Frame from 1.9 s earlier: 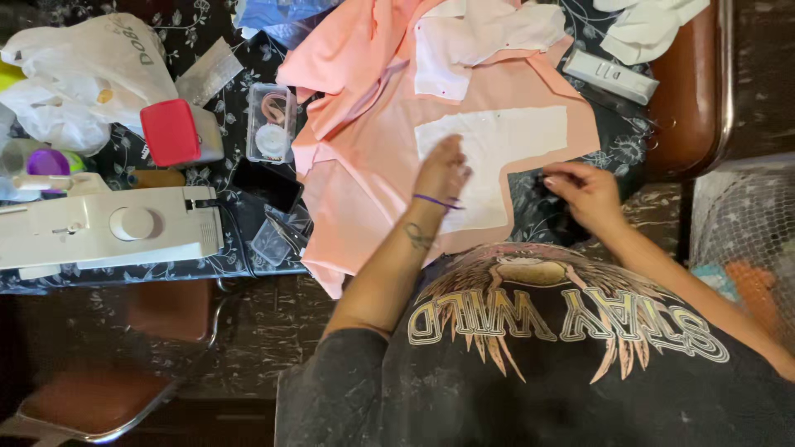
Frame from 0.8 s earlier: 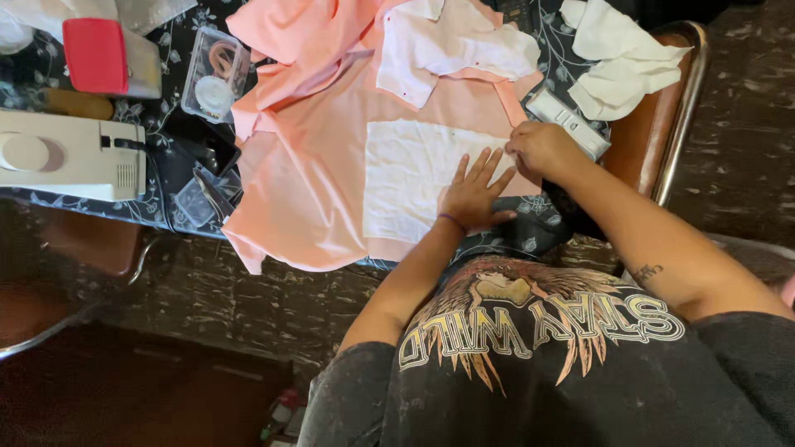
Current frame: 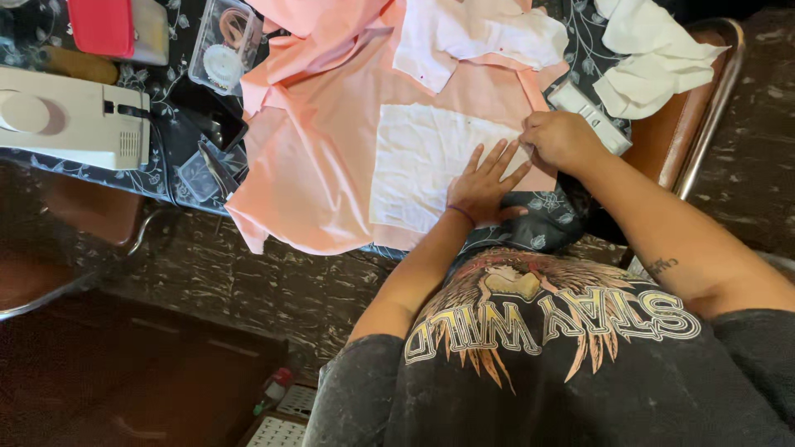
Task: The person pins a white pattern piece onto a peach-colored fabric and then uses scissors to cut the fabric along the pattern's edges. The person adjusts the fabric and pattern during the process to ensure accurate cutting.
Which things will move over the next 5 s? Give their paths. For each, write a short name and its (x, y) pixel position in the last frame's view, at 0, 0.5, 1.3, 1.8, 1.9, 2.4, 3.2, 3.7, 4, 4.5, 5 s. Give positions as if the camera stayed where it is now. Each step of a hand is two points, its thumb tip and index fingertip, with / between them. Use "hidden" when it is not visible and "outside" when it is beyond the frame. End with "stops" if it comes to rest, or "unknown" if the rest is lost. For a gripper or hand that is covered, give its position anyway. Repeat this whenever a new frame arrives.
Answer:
dark-headed sewing pin: (523, 139) (503, 126) (524, 136) (518, 139) (518, 140) (516, 140) (515, 142) (524, 144) (519, 146) stops
left hand: (528, 214)/(533, 162) (434, 143)/(435, 121) (520, 202)/(525, 159) (515, 209)/(529, 161) (515, 210)/(529, 161) (515, 210)/(528, 162) (513, 210)/(527, 162) (514, 209)/(528, 161) (514, 209)/(527, 163) (498, 226)/(496, 172) (436, 255)/(426, 205)
right hand: (525, 141)/(534, 147) (502, 128)/(500, 111) (529, 140)/(527, 140) (524, 139)/(526, 142) (527, 139)/(528, 146) (524, 143)/(532, 147) (524, 150)/(516, 149) (520, 152)/(521, 139) (521, 152)/(515, 146) (526, 154)/(525, 137) (428, 245)/(424, 193)

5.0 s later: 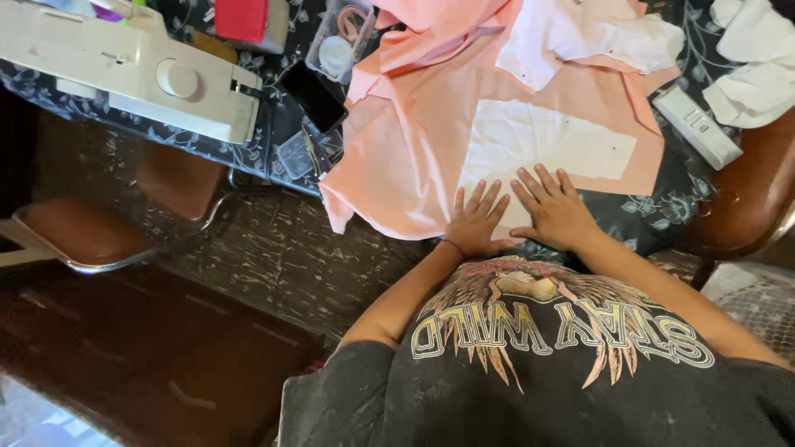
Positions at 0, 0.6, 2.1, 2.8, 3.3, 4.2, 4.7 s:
dark-headed sewing pin: hidden hidden hidden hidden (360, 6) (530, 165) (527, 167)
left hand: (515, 247)/(510, 197) (352, 76)/(349, 58) (339, 32)/(344, 28) (347, 26)/(347, 31) (364, 9)/(375, 6) (522, 178)/(522, 171) (523, 209)/(526, 158)
right hand: (510, 235)/(512, 183) (560, 242)/(598, 202) (578, 243)/(593, 225) (569, 236)/(581, 220) (572, 216)/(581, 203) (532, 171)/(529, 159) (529, 173)/(530, 165)

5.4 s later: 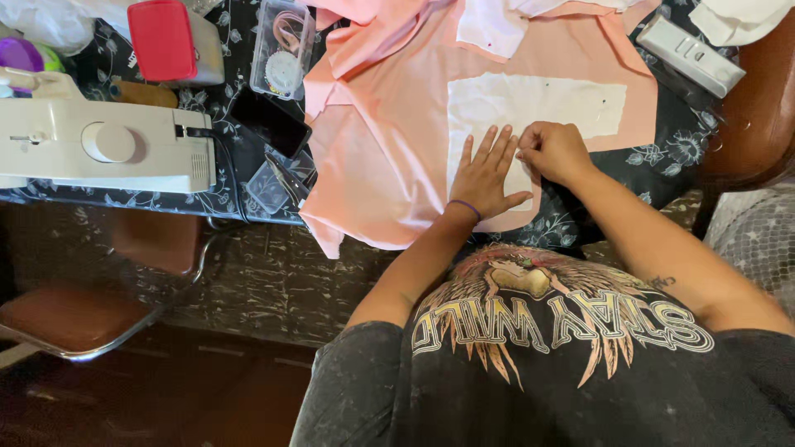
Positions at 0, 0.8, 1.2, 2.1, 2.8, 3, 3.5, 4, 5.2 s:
right hand: (522, 155)/(523, 150) (520, 158)/(519, 154) (525, 152)/(523, 152) (521, 151)/(521, 152) (527, 162)/(528, 153) (524, 158)/(525, 154) (527, 154)/(524, 154) (526, 153)/(521, 153) (539, 171)/(543, 132)

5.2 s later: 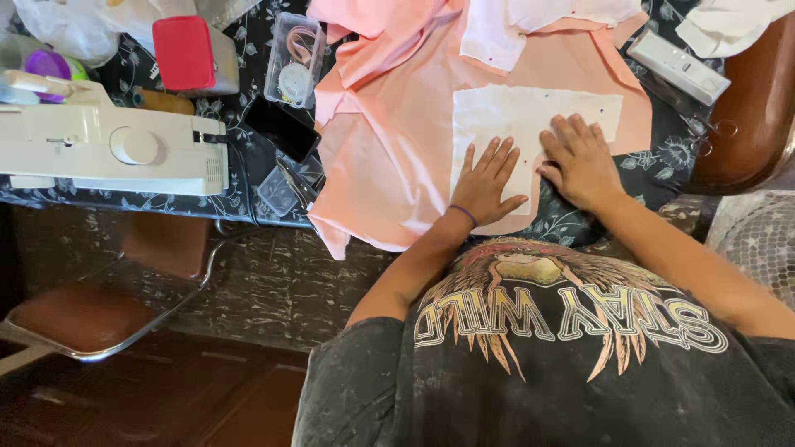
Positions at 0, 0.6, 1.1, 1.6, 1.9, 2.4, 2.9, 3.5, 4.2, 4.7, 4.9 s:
sewing pin: hidden hidden hidden hidden hidden hidden (436, 124) (501, 152) (461, 129) (458, 136) (459, 137)
left hand: (527, 198)/(519, 149) (513, 205)/(498, 150) (295, 74)/(297, 68) (288, 64)/(288, 61) (277, 64)/(292, 64) (289, 81)/(269, 57) (431, 119)/(438, 116) (503, 162)/(501, 155) (499, 180)/(473, 143) stops
right hand: (538, 168)/(541, 131) (523, 181)/(517, 158) (561, 177)/(564, 150) (561, 169)/(560, 151) (554, 170)/(553, 153) (552, 173)/(552, 155) (524, 156)/(521, 141) (501, 144)/(497, 139) (465, 124)/(459, 128) (466, 147)/(463, 139) (467, 148)/(467, 140)

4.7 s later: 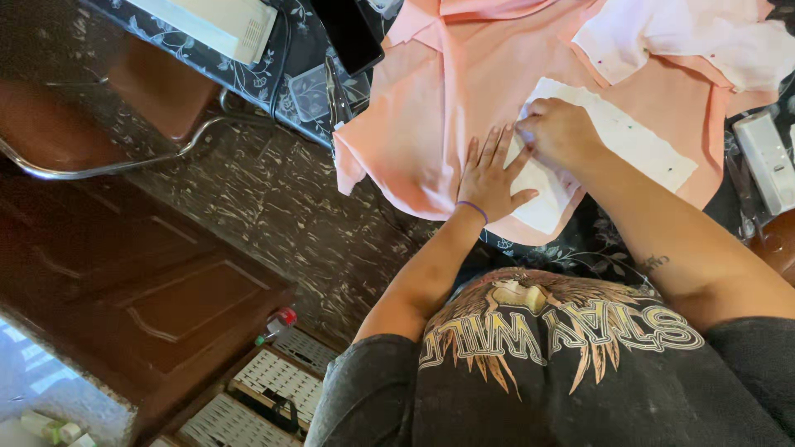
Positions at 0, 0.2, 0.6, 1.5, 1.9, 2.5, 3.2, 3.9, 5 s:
sewing pin: hidden hidden hidden hidden hidden hidden hidden outside (569, 116)
left hand: (539, 192)/(533, 144) (538, 193)/(533, 145) (537, 194)/(532, 145) (538, 195)/(533, 145) (538, 195)/(533, 145) (535, 196)/(529, 148) (538, 201)/(524, 138) outside (566, 114)/(570, 124)
right hand: (521, 143)/(522, 133) (521, 145)/(524, 135) (521, 141)/(524, 139) (523, 132)/(511, 133) (523, 136)/(516, 126) (517, 140)/(515, 133) (526, 153)/(549, 98) (634, 184)/(673, 157) (566, 125)/(574, 112)

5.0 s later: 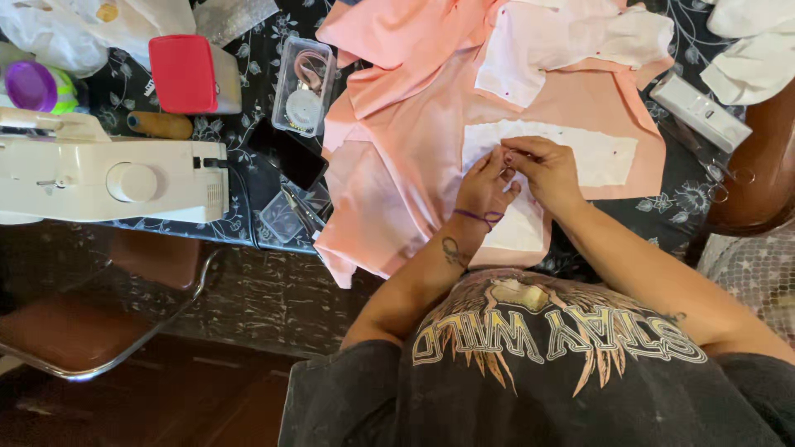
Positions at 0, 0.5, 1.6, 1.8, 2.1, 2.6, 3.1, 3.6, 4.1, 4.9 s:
sewing pin: (503, 147) (511, 134) (505, 128) (504, 126) (501, 125) (503, 125) (500, 125) (497, 127) (502, 127) (506, 128)
left hand: (499, 145)/(508, 150) (514, 164)/(508, 146) (514, 178)/(508, 142) (514, 177)/(506, 142) (514, 176)/(507, 141) (514, 175)/(507, 140) (514, 174)/(506, 138) (514, 175)/(505, 143) (513, 175)/(506, 142) (506, 232)/(500, 185)
right hand: (503, 156)/(504, 143) (512, 133)/(508, 132) (506, 135)/(508, 136) (505, 134)/(508, 136) (506, 129)/(504, 134) (508, 129)/(504, 129) (506, 129)/(501, 125) (500, 130)/(496, 126) (505, 131)/(500, 125) (565, 204)/(610, 157)

